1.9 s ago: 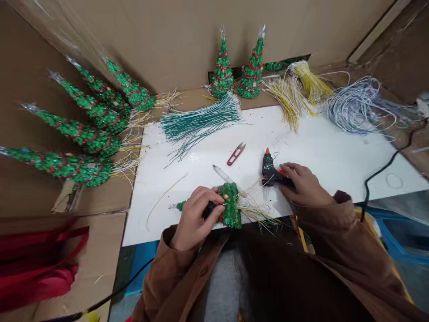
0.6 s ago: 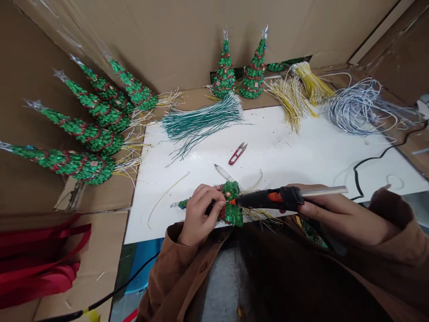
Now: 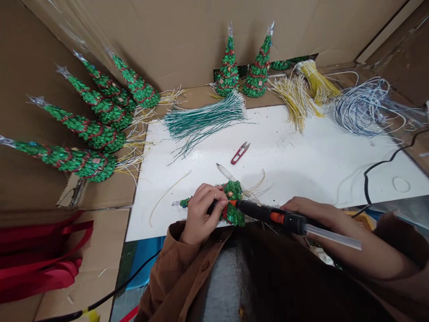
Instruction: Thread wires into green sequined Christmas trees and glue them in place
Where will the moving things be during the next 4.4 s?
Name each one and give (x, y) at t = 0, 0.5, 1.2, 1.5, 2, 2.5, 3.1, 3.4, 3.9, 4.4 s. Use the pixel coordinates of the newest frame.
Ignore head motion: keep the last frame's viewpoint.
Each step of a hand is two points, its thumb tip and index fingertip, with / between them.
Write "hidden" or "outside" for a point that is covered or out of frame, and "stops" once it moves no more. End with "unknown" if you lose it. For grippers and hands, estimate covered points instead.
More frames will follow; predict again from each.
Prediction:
black and orange hot glue gun: (273, 216) (276, 219) (272, 223) (274, 218) (275, 218) (273, 220) (278, 220) (274, 211) (266, 176) (271, 171)
left hand: (225, 202)/(228, 205) (224, 201)/(228, 204) (225, 201)/(228, 205) (224, 202)/(227, 205) (224, 201)/(227, 205) (224, 202)/(227, 205) (224, 202)/(227, 205) (225, 202)/(227, 205) (227, 201)/(227, 205) (227, 193)/(223, 196)
right hand: (297, 229)/(278, 221) (293, 227)/(275, 218) (294, 235)/(276, 225) (293, 225)/(278, 224) (294, 225)/(280, 225) (295, 231)/(277, 223) (294, 230)/(275, 221) (292, 222)/(274, 216) (275, 181)/(272, 170) (245, 199)/(239, 195)

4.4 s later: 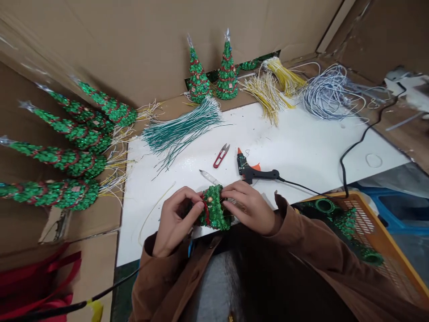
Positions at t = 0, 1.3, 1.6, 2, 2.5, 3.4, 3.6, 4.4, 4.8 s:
green sequined Christmas tree: (208, 208) (212, 210) (214, 208) (214, 208) (213, 208) (211, 209) (211, 209) (206, 211) (199, 219)
left hand: (205, 203)/(202, 206) (209, 206)/(216, 181) (212, 205)/(218, 180) (212, 204)/(220, 180) (213, 203)/(221, 184) (212, 207)/(223, 186) (212, 207)/(223, 185) (201, 212)/(206, 193) (172, 229)/(182, 242)
right hand: (226, 205)/(219, 201) (222, 204)/(220, 211) (221, 204)/(223, 212) (223, 202)/(230, 211) (222, 202)/(229, 211) (221, 203)/(226, 211) (221, 202)/(227, 211) (227, 205)/(224, 202) (222, 237)/(212, 193)

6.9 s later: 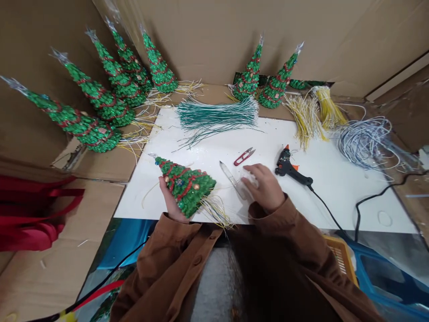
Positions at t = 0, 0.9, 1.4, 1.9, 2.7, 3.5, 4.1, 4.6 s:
green sequined Christmas tree: (184, 184) (204, 196) (208, 193) (209, 194) (209, 190) (206, 192) stops
white pointed stick tool: (232, 180) (234, 175) (271, 157) (255, 174) (256, 180) (250, 170) (237, 158) (234, 142)
left hand: (160, 177)/(185, 171) (186, 178)/(207, 178) (195, 181)/(207, 179) (196, 180)/(209, 179) (199, 173)/(215, 175) (191, 180)/(210, 176) (189, 182)/(213, 180) unknown
right hand: (245, 179)/(243, 169) (234, 179)/(231, 171) (273, 156)/(273, 139) (232, 196)/(228, 200) (229, 195)/(225, 200) (232, 189)/(228, 195) (237, 156)/(242, 174) (230, 195)/(221, 180)

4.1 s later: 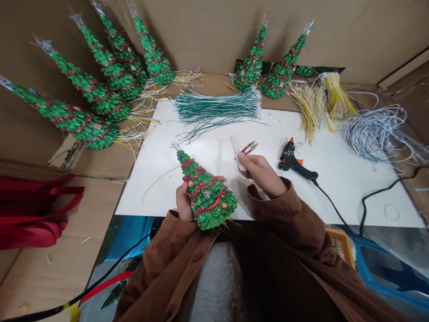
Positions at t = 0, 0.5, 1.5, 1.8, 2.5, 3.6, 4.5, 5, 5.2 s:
green sequined Christmas tree: (206, 194) (206, 191) (206, 186) (213, 187) (216, 183) (226, 175) (226, 175) (219, 182) (217, 182)
white pointed stick tool: (237, 153) (233, 136) stops
yellow and white wire: hidden hidden hidden hidden hidden (275, 201) (295, 161) (287, 154) (283, 155)
right hand: (238, 151)/(242, 170) (230, 193)/(221, 176) (239, 194)/(235, 197) (243, 197)/(241, 199) (243, 195)/(244, 194) (263, 200)/(261, 200) (265, 172)/(256, 177) (251, 172)/(244, 178) (241, 180)/(237, 187)

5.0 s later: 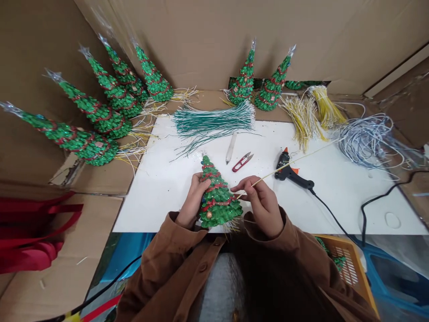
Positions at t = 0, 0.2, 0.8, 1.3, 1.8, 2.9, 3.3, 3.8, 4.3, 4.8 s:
green sequined Christmas tree: (217, 197) (215, 197) (214, 197) (214, 197) (211, 194) (206, 186) (207, 188) (207, 188) (207, 188) (203, 188)
yellow and white wire: (282, 167) (277, 169) (303, 186) (300, 224) (280, 240) (275, 180) (276, 182) (262, 163) (216, 150) (205, 174)
left hand: (210, 177)/(210, 176) (208, 180)/(205, 177) (208, 181)/(205, 177) (208, 180)/(205, 178) (204, 176)/(206, 177) (191, 172)/(205, 169) stops
right hand: (248, 185)/(241, 191) (239, 194)/(235, 201) (237, 196)/(231, 205) (237, 197)/(232, 202) (233, 199)/(231, 186) (217, 191)/(221, 208) (215, 191)/(217, 206) (218, 192)/(223, 208) (225, 196)/(222, 199) (231, 209)/(229, 216)

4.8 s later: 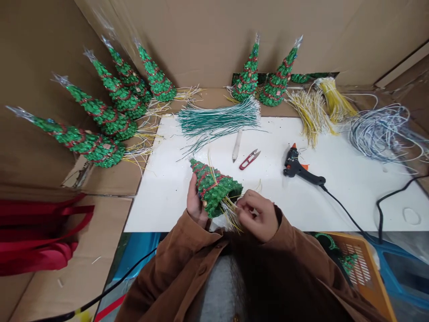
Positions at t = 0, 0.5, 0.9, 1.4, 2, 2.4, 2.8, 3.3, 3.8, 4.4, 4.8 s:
red thread snips: (249, 159) (249, 159) (249, 159) (249, 159) (247, 160) (252, 167) (253, 187) (246, 194) (249, 195) stops
yellow and white wire: (212, 172) (250, 196) hidden hidden hidden hidden hidden hidden hidden hidden hidden
left hand: (198, 172)/(214, 170) (199, 173)/(213, 169) (206, 173)/(218, 172) (208, 173)/(215, 174) (205, 173)/(212, 173) (201, 174)/(206, 173) (200, 175)/(202, 174) (201, 178)/(198, 175) stops
right hand: (240, 207)/(239, 213) (263, 223)/(267, 229) (236, 187)/(231, 181) (227, 185)/(232, 190) (239, 159)/(252, 155) (252, 175)/(250, 169) (255, 193)/(246, 179) (248, 198)/(243, 187) (250, 198)/(244, 193) (252, 198)/(246, 193) (254, 199)/(248, 188)

